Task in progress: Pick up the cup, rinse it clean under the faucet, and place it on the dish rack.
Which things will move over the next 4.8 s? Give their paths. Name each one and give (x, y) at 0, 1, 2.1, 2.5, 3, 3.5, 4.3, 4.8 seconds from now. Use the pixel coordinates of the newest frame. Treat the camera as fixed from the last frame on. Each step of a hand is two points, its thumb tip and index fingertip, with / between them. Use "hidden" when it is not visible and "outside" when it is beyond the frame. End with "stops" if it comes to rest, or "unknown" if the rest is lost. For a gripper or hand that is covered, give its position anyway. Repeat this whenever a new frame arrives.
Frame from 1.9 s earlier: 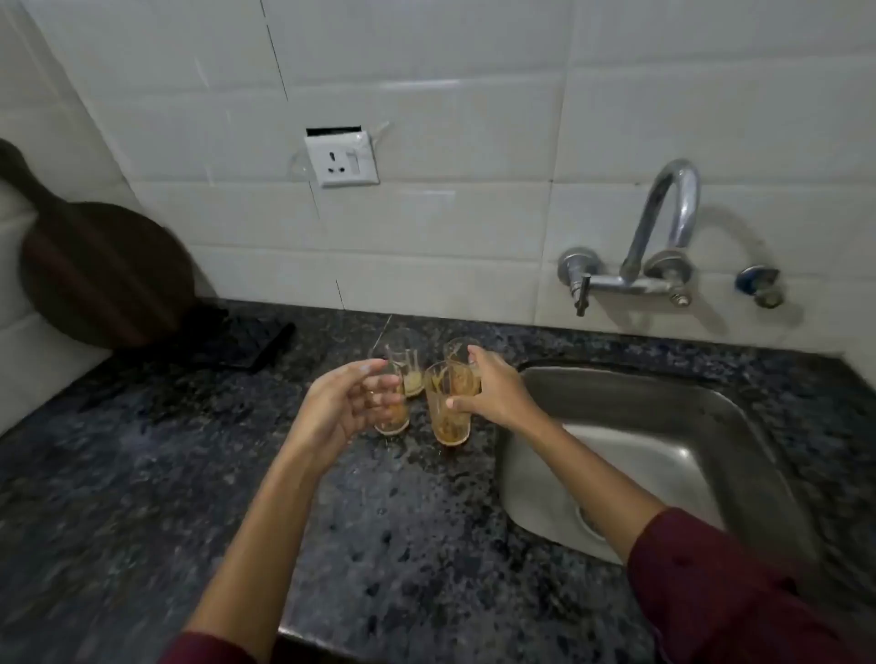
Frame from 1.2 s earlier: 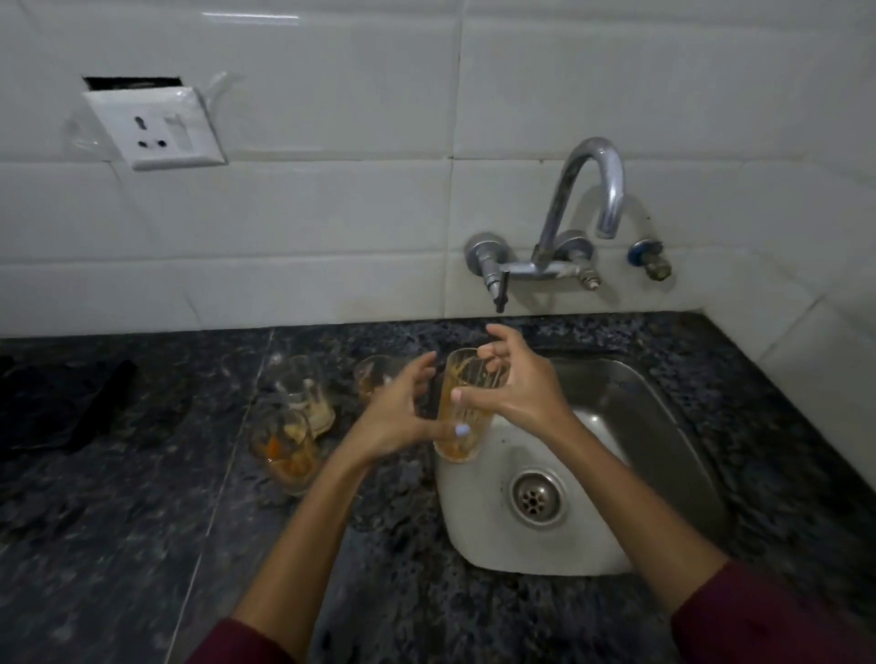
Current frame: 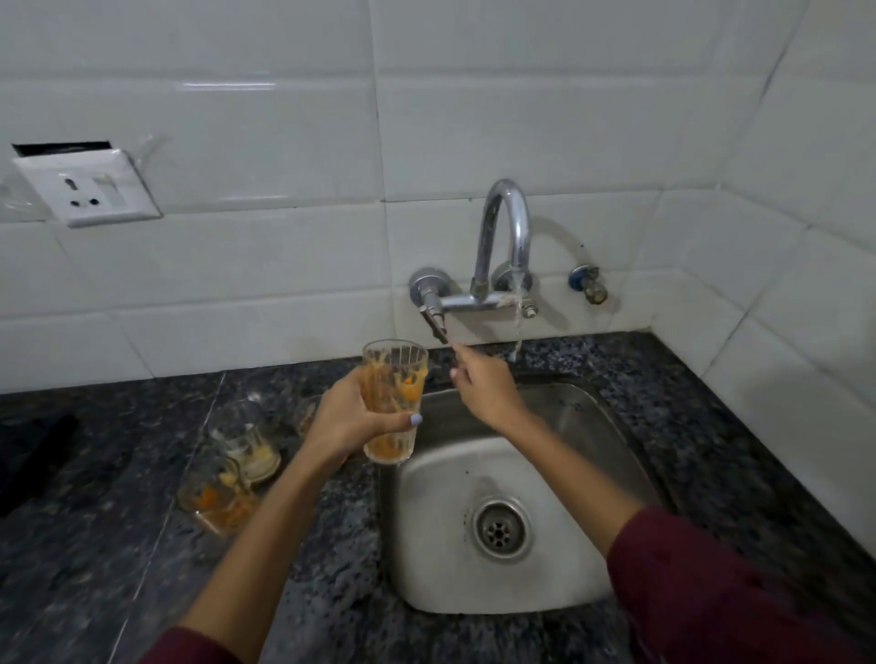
tall ribbed drinking glass: (393, 401) (469, 388) (467, 389) (473, 389) (471, 388) (476, 403) (476, 446) (473, 509)
left hand: (421, 422)/(397, 382) (458, 369)/(465, 381) (440, 360)/(444, 369) (443, 368)/(447, 374) (446, 371)/(463, 379) (450, 375)/(464, 386) (464, 418)/(480, 437) (477, 458)/(504, 497)
right hand: (453, 367)/(452, 346) (483, 391)/(485, 389) (496, 401)/(471, 402) (465, 404)/(446, 384) (482, 415)/(456, 402) (509, 409)/(474, 409) (493, 434)/(489, 428) (487, 471)/(486, 472)

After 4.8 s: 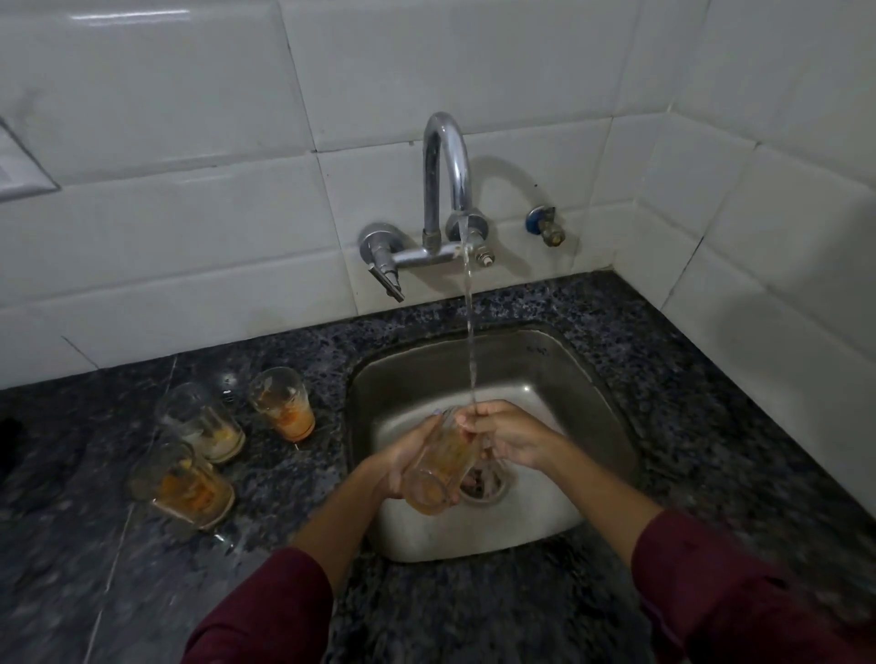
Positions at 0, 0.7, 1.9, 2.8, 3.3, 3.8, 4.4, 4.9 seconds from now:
tall ribbed drinking glass: (443, 461) (455, 379) (451, 357) (462, 379) (459, 440) (464, 370) stops
left hand: (444, 412)/(474, 447) (480, 386)/(463, 346) (481, 359)/(461, 327) (492, 372)/(437, 313) (473, 397)/(478, 408) (456, 344)/(456, 342) (456, 346)/(451, 346) (475, 382)/(470, 305)
right hand: (454, 424)/(453, 425) (471, 333)/(460, 349) (469, 304)/(457, 320) (469, 319)/(462, 332) (471, 384)/(460, 387) (460, 414)/(450, 319) (465, 413)/(448, 319) (444, 409)/(444, 357)

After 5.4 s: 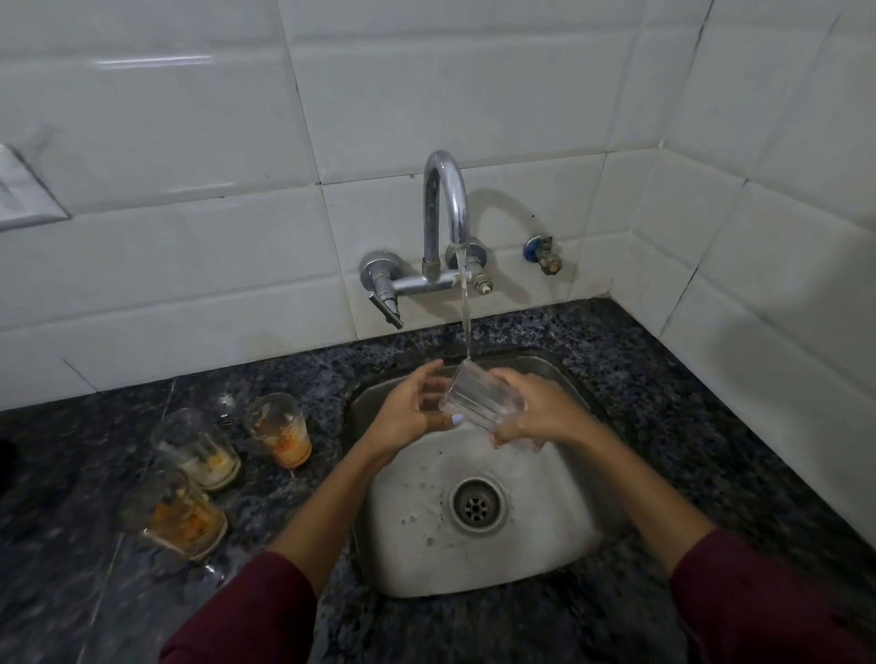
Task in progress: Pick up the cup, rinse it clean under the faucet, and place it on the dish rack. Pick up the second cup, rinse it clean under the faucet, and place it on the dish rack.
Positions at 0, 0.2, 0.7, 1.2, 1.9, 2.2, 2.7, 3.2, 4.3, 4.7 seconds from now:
tall ribbed drinking glass: (482, 400) (492, 424) (478, 426) (538, 390) (334, 413) outside outside outside outside outside
clear glass with orange residue: (175, 513) (175, 513) (175, 513) (175, 513) (175, 513) (175, 513) hidden hidden (195, 522) (333, 443)
metal faucet lever handle: (386, 309) (386, 309) (386, 309) (386, 298) (370, 316) (370, 316) (370, 316) (370, 316) (370, 316) (381, 309)
left hand: (461, 421)/(440, 363) (476, 448)/(456, 384) (486, 467)/(463, 425) (395, 304)/(371, 310) (250, 398)/(256, 392) outside outside outside (218, 526)/(174, 488) (348, 457)/(325, 407)
right hand: (489, 441)/(484, 376) (504, 448)/(518, 402) (462, 439)/(481, 371) (509, 392)/(534, 345) (327, 434)/(326, 362) outside outside outside (365, 395)/(359, 373) (373, 316)/(399, 301)

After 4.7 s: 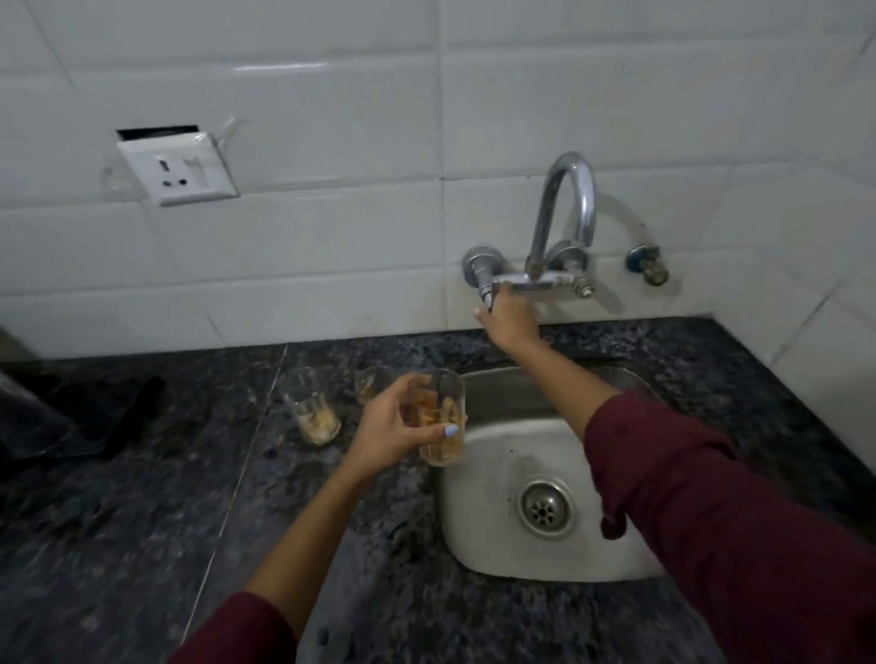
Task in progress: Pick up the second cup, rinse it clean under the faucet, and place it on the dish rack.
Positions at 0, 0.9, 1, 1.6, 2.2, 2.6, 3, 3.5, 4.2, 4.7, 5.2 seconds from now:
clear glass with orange residue: (438, 416) (538, 381) (535, 366) (536, 373) (528, 372) (529, 374) (530, 425) (524, 457) (538, 410) (550, 382) (558, 381)
left hand: (451, 431)/(436, 382) (550, 386)/(532, 355) (544, 367)/(530, 358) (519, 350)/(518, 354) (508, 339)/(515, 346) (511, 342)/(515, 349) (530, 385)/(544, 423) (538, 424)/(560, 473) (568, 415)/(557, 402) (570, 390)/(575, 376) (584, 382)/(571, 355)
right hand: (477, 307)/(501, 296) (550, 366)/(545, 374) (553, 347)/(543, 355) (540, 364)/(531, 358) (534, 398)/(510, 378) (523, 381)/(508, 364) (545, 418)/(540, 412) (544, 425)/(538, 428) (558, 368)/(545, 387) (580, 346)/(565, 357) (578, 339)/(565, 353)

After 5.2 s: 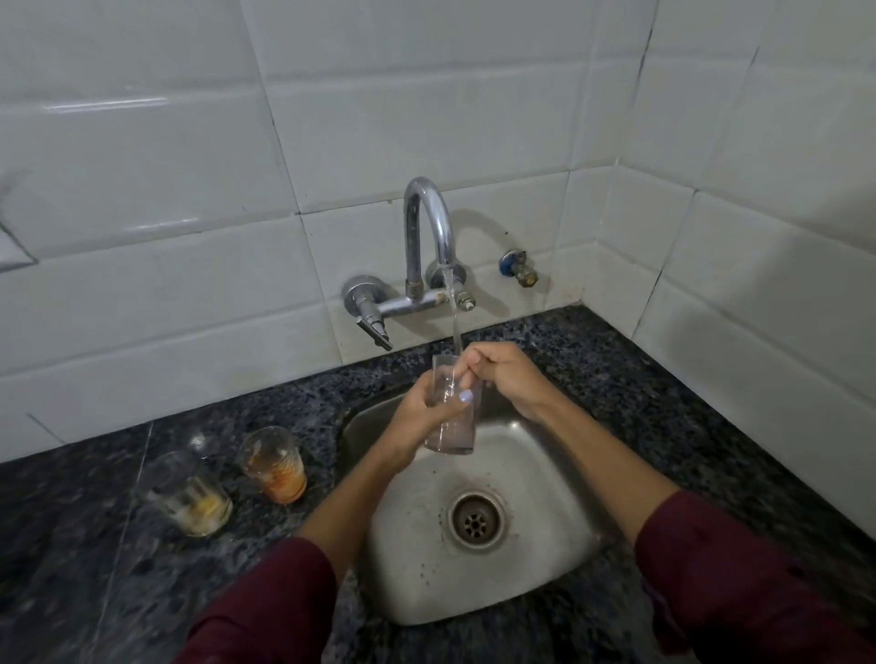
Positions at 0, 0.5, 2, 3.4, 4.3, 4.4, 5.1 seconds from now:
clear glass with orange residue: (453, 404) (450, 388) (458, 426) (449, 381) (495, 408) (498, 405) (484, 442)
left hand: (476, 400)/(462, 373) (485, 393)/(438, 345) (451, 390)/(449, 402) (456, 400)/(436, 316) (409, 359)/(389, 360) (389, 332)/(377, 339) (393, 400)/(377, 379)
right hand: (465, 357)/(454, 374) (455, 355)/(447, 364) (452, 463)/(459, 377) (427, 422)/(430, 373) (506, 429)/(502, 380) (507, 425)/(509, 369) (465, 460)/(474, 386)

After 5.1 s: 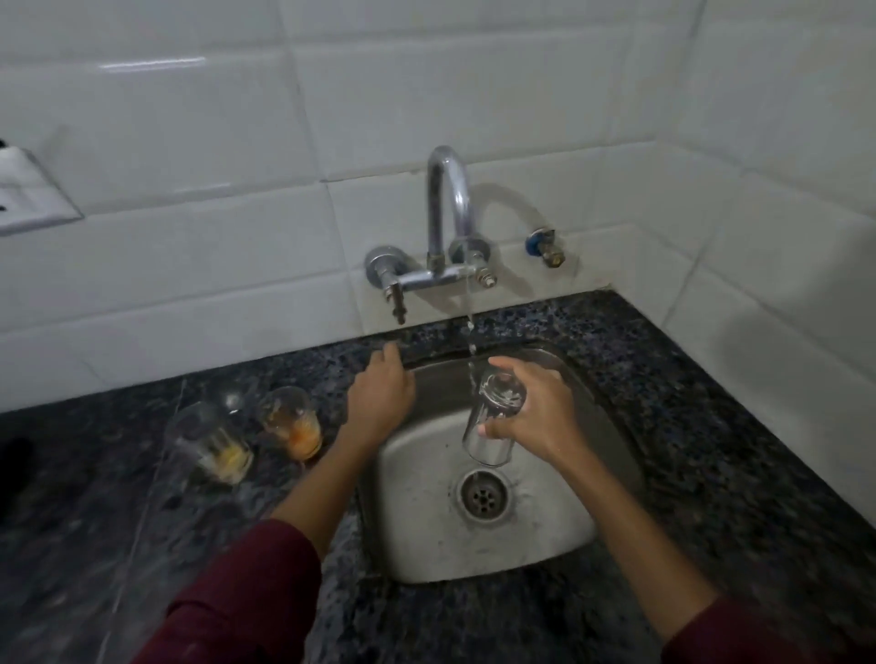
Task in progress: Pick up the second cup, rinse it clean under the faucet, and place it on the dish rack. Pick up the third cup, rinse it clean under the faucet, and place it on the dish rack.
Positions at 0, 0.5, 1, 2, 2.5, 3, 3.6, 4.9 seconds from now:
clear glass with orange residue: (494, 416) (136, 371) outside outside outside outside outside hidden
clear glass with yellow residue: (212, 444) (212, 444) (212, 444) (212, 444) (217, 441) (253, 484) (398, 416) (443, 371)
left hand: (408, 369)/(394, 347) (70, 465)/(69, 448) outside (24, 473)/(31, 450) (241, 456)/(200, 422) (270, 485)/(238, 459) (419, 431)/(393, 388) (422, 345)/(444, 359)
right hand: (473, 431)/(488, 361) (110, 405)/(97, 323) outside (25, 407)/(1, 364) (328, 402)/(306, 377) (372, 394)/(353, 372) (395, 301)/(403, 305) (454, 357)/(441, 343)

